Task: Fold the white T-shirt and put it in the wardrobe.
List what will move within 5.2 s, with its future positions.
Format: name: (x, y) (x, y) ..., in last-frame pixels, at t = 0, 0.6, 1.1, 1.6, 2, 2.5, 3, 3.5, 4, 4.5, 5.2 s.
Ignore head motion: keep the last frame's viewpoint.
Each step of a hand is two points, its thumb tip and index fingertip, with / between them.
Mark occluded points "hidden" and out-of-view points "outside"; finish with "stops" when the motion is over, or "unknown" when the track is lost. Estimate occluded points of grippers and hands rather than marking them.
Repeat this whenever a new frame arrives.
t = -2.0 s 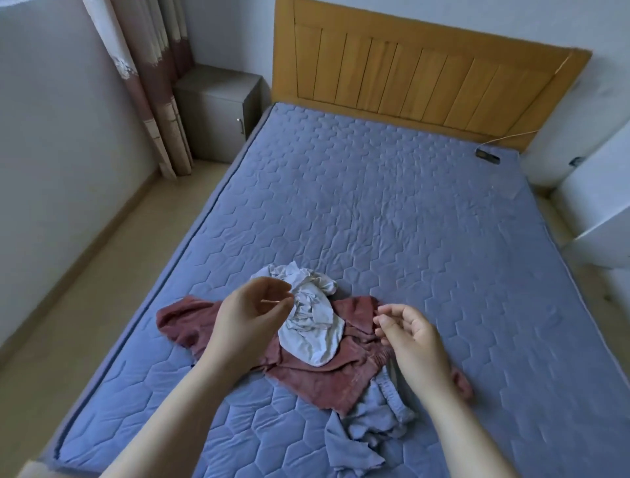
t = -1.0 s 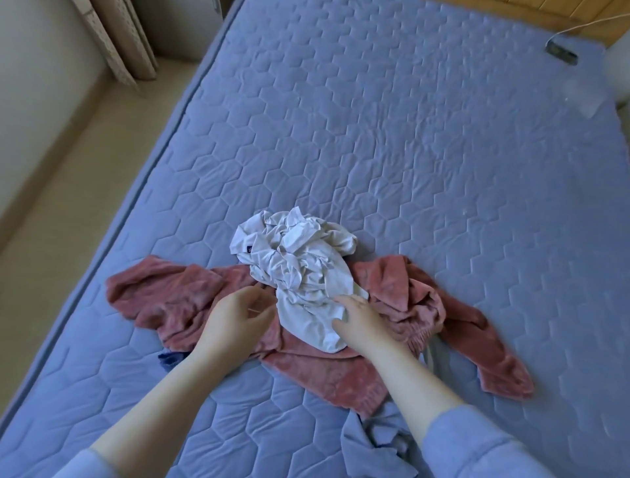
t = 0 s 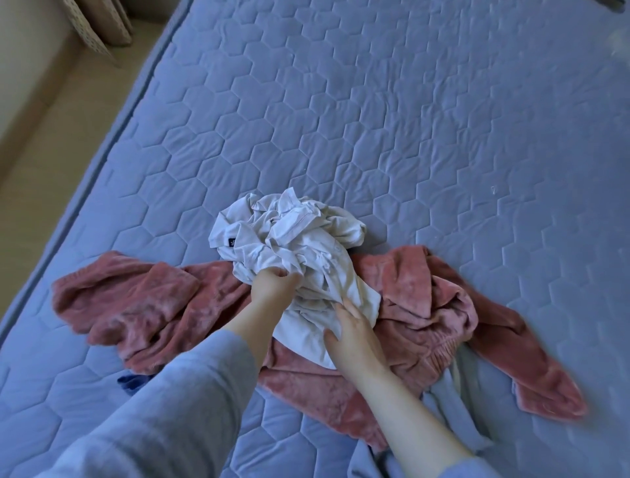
white T-shirt: (300, 264) (326, 283) hidden hidden hidden hidden hidden hidden hidden hidden hidden
left hand: (295, 279)/(284, 284) (292, 153)/(298, 174) unknown
right hand: (329, 326)/(331, 302) (389, 300)/(395, 263) unknown

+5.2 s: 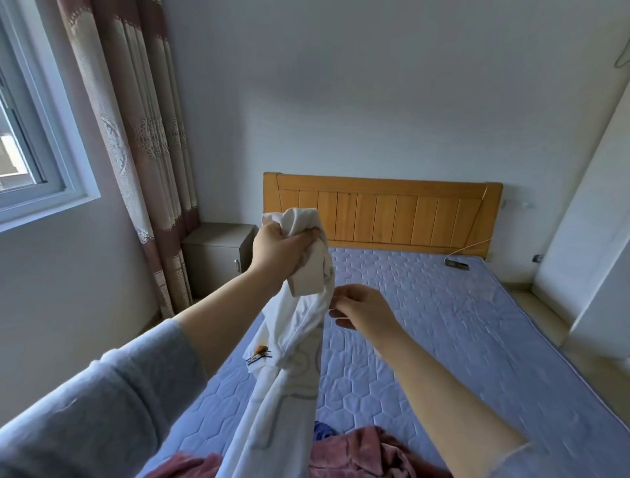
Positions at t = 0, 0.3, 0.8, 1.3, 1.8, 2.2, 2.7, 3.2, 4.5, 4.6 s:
white T-shirt: (290, 345) (299, 344) (320, 333) (326, 348) (294, 340) (307, 355) (334, 397) (355, 413) outside outside
left hand: (313, 230)/(302, 236) (308, 207)/(293, 214) (269, 245)/(254, 251) (319, 252)/(312, 261) (311, 221)/(305, 230) (261, 228)/(257, 235) (236, 256)/(234, 265) (281, 320)/(280, 317) outside outside
right hand: (333, 300)/(325, 301) (293, 327)/(299, 322) (353, 222)/(345, 245) (317, 228)/(318, 240) (332, 331)/(349, 330) (367, 340)/(399, 344) (418, 361)/(408, 346) (459, 316)/(457, 323) outside outside

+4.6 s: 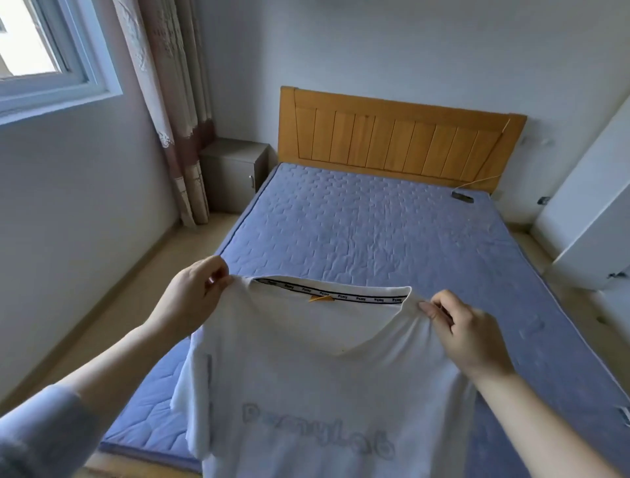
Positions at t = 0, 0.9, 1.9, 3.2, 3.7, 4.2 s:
white T-shirt: (323, 394) (323, 335) (327, 325) (303, 328) (297, 319) (296, 326)
left hand: (227, 276)/(221, 281) (279, 286)/(275, 292) (295, 274)/(286, 279) (273, 301)/(275, 307) (248, 300)/(245, 302) (244, 311)/(242, 317)
right hand: (427, 302)/(440, 314) (381, 311)/(386, 313) (372, 285)/(378, 293) (283, 293)/(281, 294) (285, 284)/(286, 288) (282, 295)/(282, 295)

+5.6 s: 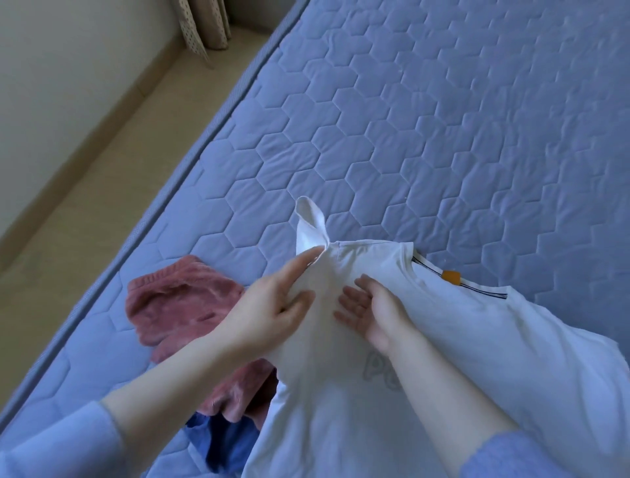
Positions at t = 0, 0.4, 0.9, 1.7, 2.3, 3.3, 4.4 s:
white T-shirt: (418, 370) (461, 408) (447, 409) (437, 410) (460, 440) (516, 438) (564, 454)
left hand: (309, 290)/(324, 244) (386, 404)/(387, 355) (294, 388)/(298, 383) (289, 367)/(285, 387) (377, 374)/(389, 368) (616, 375)/(600, 355) (627, 333)/outside
right hand: (358, 279)/(349, 281) (435, 320)/(428, 324) (419, 320)/(425, 313) (404, 335)/(425, 324) (572, 417)/(566, 404) outside outside

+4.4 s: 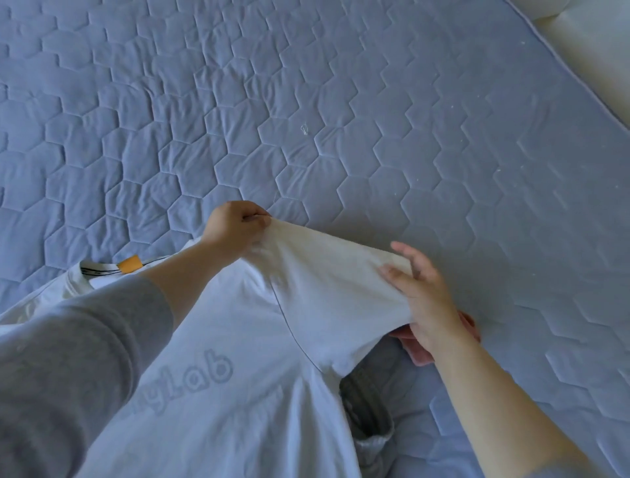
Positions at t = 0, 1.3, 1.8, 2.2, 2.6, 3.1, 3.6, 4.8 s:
white T-shirt: (231, 370) (266, 372) (256, 364) (236, 391) (159, 474) (157, 455) (172, 436) (152, 429)
left hand: (264, 216)/(269, 218) (339, 244)/(332, 251) (365, 243)/(363, 224) (350, 215)/(364, 196) (221, 259)/(244, 254) (192, 318)/(158, 296) (151, 317)/(149, 335) (93, 365)/(93, 360)
right hand: (380, 268)/(388, 244) (382, 371)/(418, 372) (397, 347)/(399, 340) (416, 370)/(409, 338) (328, 451)/(299, 421) (297, 435)/(286, 406) (336, 423)/(323, 422) (221, 317)/(207, 294)

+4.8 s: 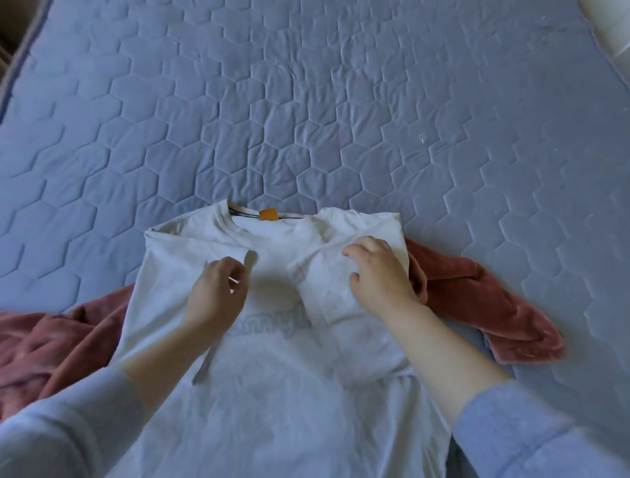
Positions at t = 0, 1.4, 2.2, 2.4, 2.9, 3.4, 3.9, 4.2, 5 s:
white T-shirt: (281, 345) (268, 328) outside outside outside outside outside outside outside
left hand: (244, 281)/(244, 277) (205, 244)/(190, 235) outside outside outside outside outside outside outside
right hand: (357, 269)/(344, 248) (335, 240)/(350, 228) (414, 462)/(424, 464) outside outside outside outside outside outside

